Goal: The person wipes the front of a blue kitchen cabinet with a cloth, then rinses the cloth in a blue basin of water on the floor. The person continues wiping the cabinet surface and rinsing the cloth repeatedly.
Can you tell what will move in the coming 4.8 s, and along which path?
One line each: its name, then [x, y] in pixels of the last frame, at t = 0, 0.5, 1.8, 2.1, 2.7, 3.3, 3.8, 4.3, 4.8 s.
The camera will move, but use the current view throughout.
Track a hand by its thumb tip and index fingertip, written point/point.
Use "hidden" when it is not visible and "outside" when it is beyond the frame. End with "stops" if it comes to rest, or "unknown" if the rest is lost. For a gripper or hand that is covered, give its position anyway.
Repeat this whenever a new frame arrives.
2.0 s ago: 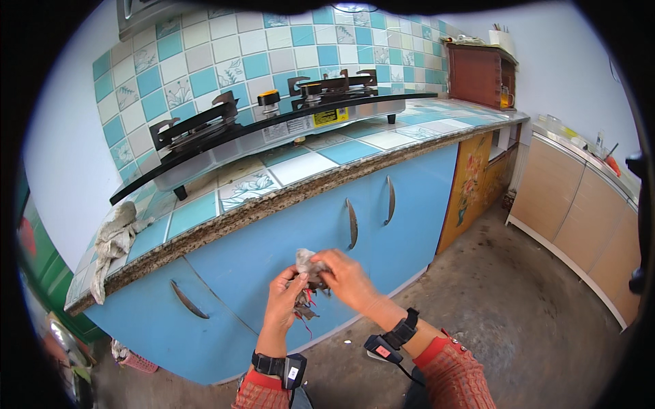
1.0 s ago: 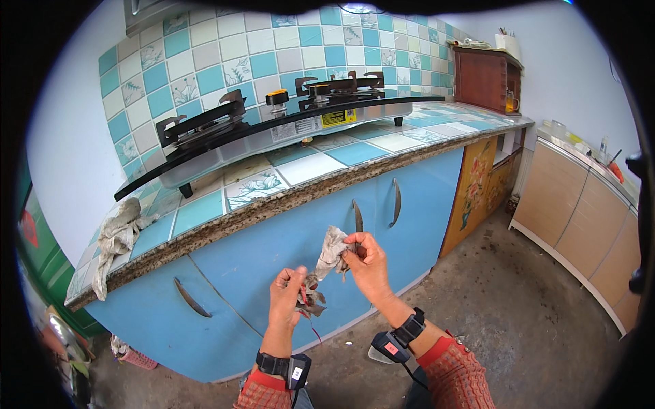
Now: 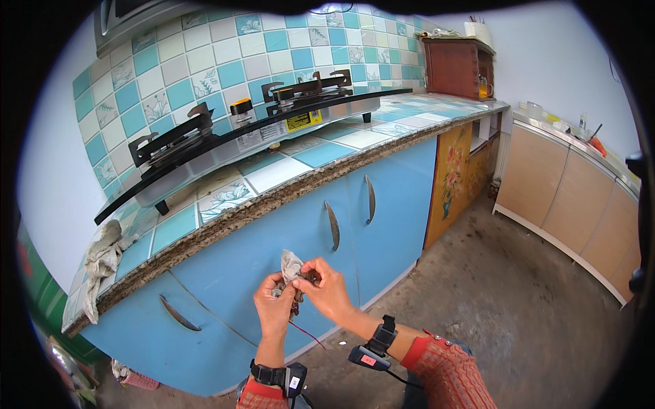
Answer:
small gray cloth: [293, 268] [349, 207] [344, 257] [342, 258] [339, 236] [340, 242] [324, 218] [325, 226] [324, 216]
bunch of gray scraps with red strands: [291, 298] [292, 305] [294, 307] [297, 308] [298, 310] [295, 311] stops
left hand: [294, 283]/[290, 276] [297, 284]/[296, 275] [298, 287]/[299, 283] [301, 288]/[301, 284] [303, 290]/[304, 286] unknown
right hand: [298, 280]/[304, 270] [355, 211]/[358, 198] [347, 256]/[350, 250] [346, 252]/[346, 246] [345, 246]/[343, 239] [343, 248]/[346, 238] [335, 219]/[334, 210] [336, 228]/[336, 220] [334, 216]/[335, 210]

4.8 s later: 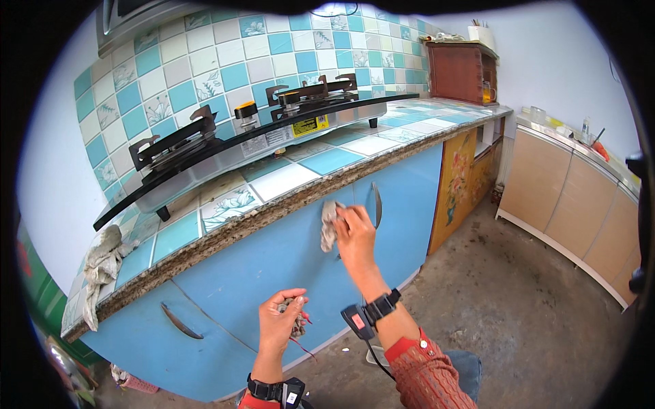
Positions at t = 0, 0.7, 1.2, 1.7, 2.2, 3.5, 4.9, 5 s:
small gray cloth: [330, 224] [338, 242] [338, 245] [339, 244] [338, 237] [337, 240] [349, 275] [340, 267]
left hand: [302, 298]/[303, 293] [307, 297]/[308, 291] [310, 297]/[310, 292] [310, 297]/[312, 292] [313, 297]/[315, 292] [317, 300]/[318, 296] [308, 297]/[309, 292] [307, 298]/[308, 293]
right hand: [340, 224]/[341, 217] [346, 235]/[347, 229] [345, 239]/[346, 232] [346, 238]/[347, 234] [345, 229]/[349, 225] [346, 240]/[350, 237] [354, 272]/[358, 267] [350, 265]/[354, 260]

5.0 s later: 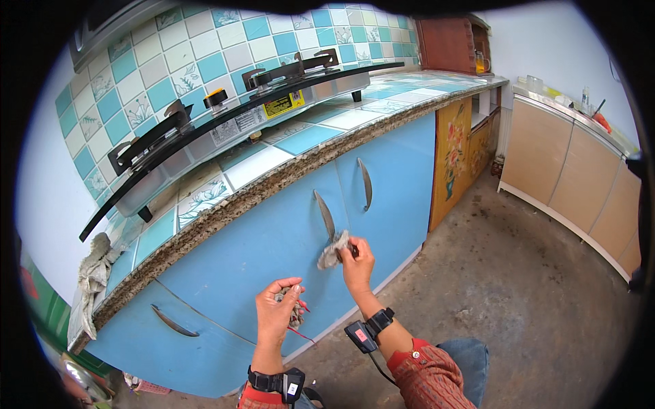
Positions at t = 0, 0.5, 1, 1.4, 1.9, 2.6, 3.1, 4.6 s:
small gray cloth: [334, 251] [331, 240] [355, 263] [342, 260] [342, 260] [334, 246] [330, 250] [314, 270]
bunch of gray scraps with red strands: [294, 309] [294, 309] [292, 309] [292, 311] [297, 312] [297, 312] [296, 312] [266, 312]
left hand: [298, 287]/[300, 281] [300, 287]/[300, 283] [295, 288]/[297, 282] [296, 289]/[297, 285] [301, 291]/[301, 286] [302, 292]/[302, 287] [301, 291]/[302, 286] [263, 287]/[263, 283]
right hand: [344, 248]/[348, 243] [340, 241]/[344, 239] [360, 260]/[363, 255] [348, 258]/[353, 251] [346, 255]/[350, 253] [342, 246]/[343, 239] [336, 249]/[338, 247] [321, 260]/[323, 258]

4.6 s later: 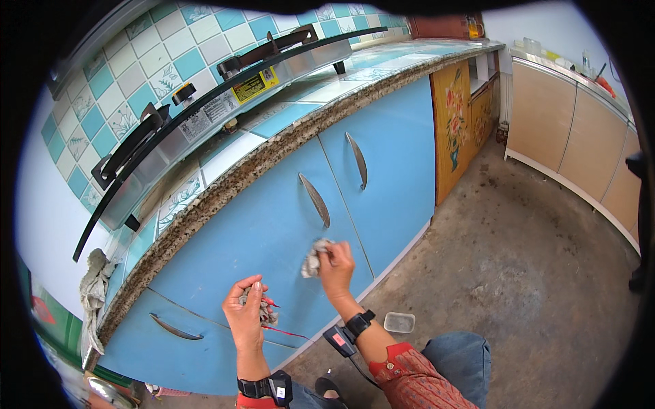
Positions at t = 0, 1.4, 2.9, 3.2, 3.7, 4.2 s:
small gray cloth: [314, 259] [286, 199] [266, 207] [274, 200] [263, 228] [269, 208]
right hand: [321, 247]/[323, 245] [298, 192]/[302, 194] [276, 203]/[269, 197] [281, 191]/[278, 182] [279, 220]/[273, 216] [282, 204]/[276, 199]

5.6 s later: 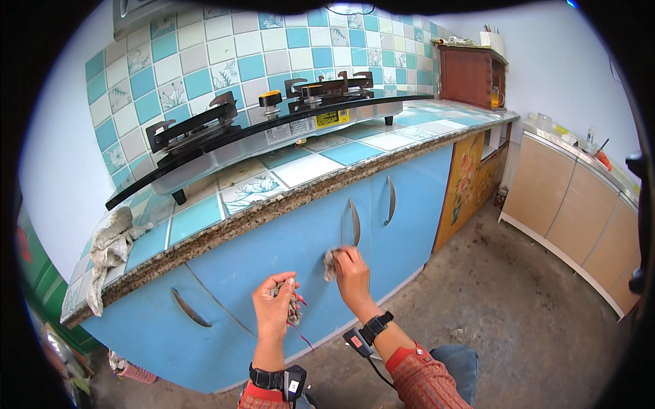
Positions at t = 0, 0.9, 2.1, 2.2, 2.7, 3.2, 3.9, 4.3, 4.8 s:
small gray cloth: [330, 264] [366, 211] [357, 273] [354, 262] [351, 284] [353, 276] [338, 264] [318, 262] [319, 272]
right hand: [338, 256]/[336, 252] [373, 210]/[375, 204] [362, 269]/[360, 263] [361, 260]/[361, 254] [355, 278]/[359, 275] [357, 270]/[360, 268] [347, 264]/[350, 263] [330, 261]/[334, 261] [330, 269]/[335, 268]

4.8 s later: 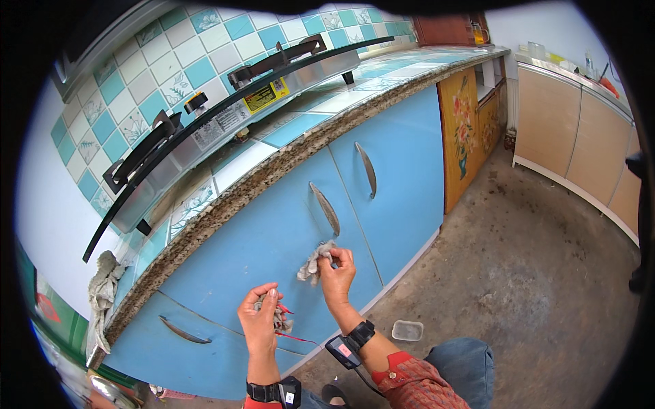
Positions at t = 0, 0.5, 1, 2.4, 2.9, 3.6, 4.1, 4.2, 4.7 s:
small gray cloth: [315, 263] [338, 262] [340, 251] [362, 273] [352, 262] [336, 273] [336, 279] [352, 287] [358, 289]
left hand: [273, 290]/[274, 286] [278, 290]/[279, 287] [280, 290]/[282, 286] [288, 291]/[288, 287] [288, 293]/[289, 288] [279, 289]/[281, 285] [279, 293]/[281, 288] stops
right hand: [326, 258]/[332, 256] [343, 255]/[346, 256] [346, 243]/[350, 240] [365, 265]/[369, 266] [354, 257]/[359, 256] [339, 268]/[345, 265] [338, 272]/[345, 272] [350, 278]/[356, 279] [356, 280]/[362, 280]

